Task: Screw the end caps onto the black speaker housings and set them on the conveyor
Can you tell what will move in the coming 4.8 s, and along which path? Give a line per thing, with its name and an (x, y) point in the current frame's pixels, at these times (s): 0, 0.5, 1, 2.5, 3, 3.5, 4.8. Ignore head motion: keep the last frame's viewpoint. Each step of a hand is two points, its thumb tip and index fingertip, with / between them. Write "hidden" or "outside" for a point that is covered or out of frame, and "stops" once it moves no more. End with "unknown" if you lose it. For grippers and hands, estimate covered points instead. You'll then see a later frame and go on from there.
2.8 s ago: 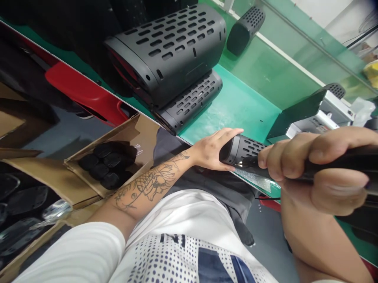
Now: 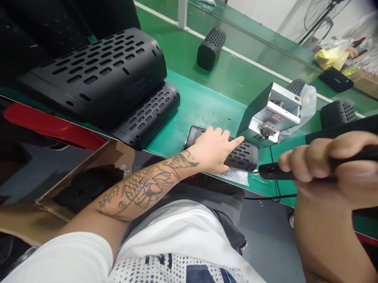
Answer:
black electric screwdriver: (322, 167) (333, 111) hidden (331, 111) (305, 121) (215, 158) hidden
small black perforated speaker housing: (223, 149) (228, 151) (222, 152) (225, 152) (221, 153) (211, 152) (258, 46)
left hand: (229, 167)/(242, 138) (225, 169)/(236, 137) (204, 163)/(215, 133) (209, 166)/(217, 137) (203, 171)/(207, 127) (204, 170)/(208, 129) (223, 93)/(199, 84)
right hand: (330, 176)/(330, 169) (312, 100)/(321, 104) unknown

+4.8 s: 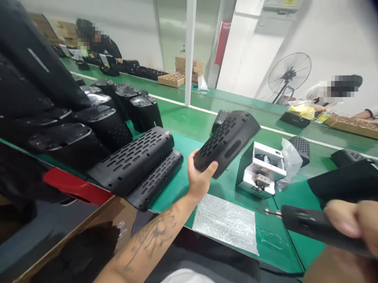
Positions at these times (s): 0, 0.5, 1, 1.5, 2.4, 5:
black electric screwdriver: hidden hidden (341, 213) (307, 166) (335, 266) (249, 248)
small black perforated speaker housing: (227, 143) (245, 129) (251, 137) stops
small black perforated speaker housing: (220, 121) (220, 121) (224, 119) (224, 149) (225, 211) (227, 214)
left hand: (215, 159)/(198, 150) (247, 137)/(233, 128) (226, 118)/(220, 119) (213, 171)/(199, 151) (198, 229)/(207, 191) (200, 235)/(209, 194)

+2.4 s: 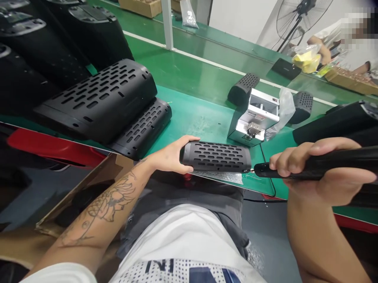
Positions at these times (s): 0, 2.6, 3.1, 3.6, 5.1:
black electric screwdriver: (319, 167) (240, 164) (254, 153) hidden (193, 166)
left hand: (191, 170)/(199, 140) (193, 174)/(200, 142) (193, 173)/(198, 141) (196, 178)/(193, 138) (199, 180)/(195, 139)
right hand: (377, 183)/(314, 155) (239, 173)/(248, 167) (266, 165)/(265, 159) unknown

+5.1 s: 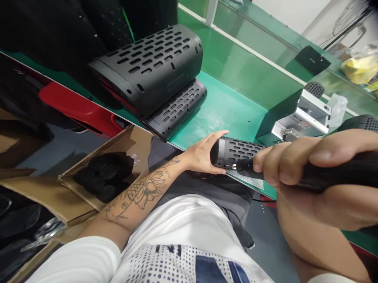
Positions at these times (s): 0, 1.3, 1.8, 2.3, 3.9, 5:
black electric screwdriver: (310, 171) hidden outside outside (368, 128) (366, 178)
small black perforated speaker housing: (243, 155) (249, 177) (249, 160) (251, 157) stops
left hand: (225, 175)/(228, 132) (235, 222)/(246, 214) (246, 167)/(269, 152) (228, 167)/(245, 140) (231, 166)/(247, 140) (231, 168)/(246, 139)

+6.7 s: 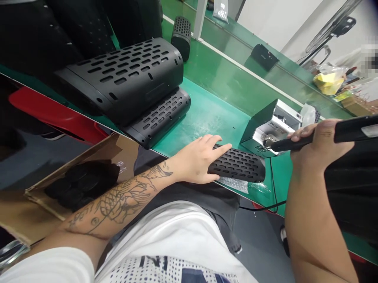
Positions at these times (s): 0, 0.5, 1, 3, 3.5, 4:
black electric screwdriver: (325, 135) (302, 148) (245, 178) hidden hidden (322, 162)
small black perforated speaker housing: (233, 164) (227, 162) (223, 160) (245, 79) (248, 83) (248, 83)
small black perforated speaker housing: (181, 37) (181, 37) (181, 37) (181, 37) (211, 24) outside
left hand: (216, 175)/(229, 146) (209, 178)/(212, 138) (210, 180)/(214, 138) (245, 91)/(231, 76) (205, 35)/(196, 35) (251, 18)/(244, 41)

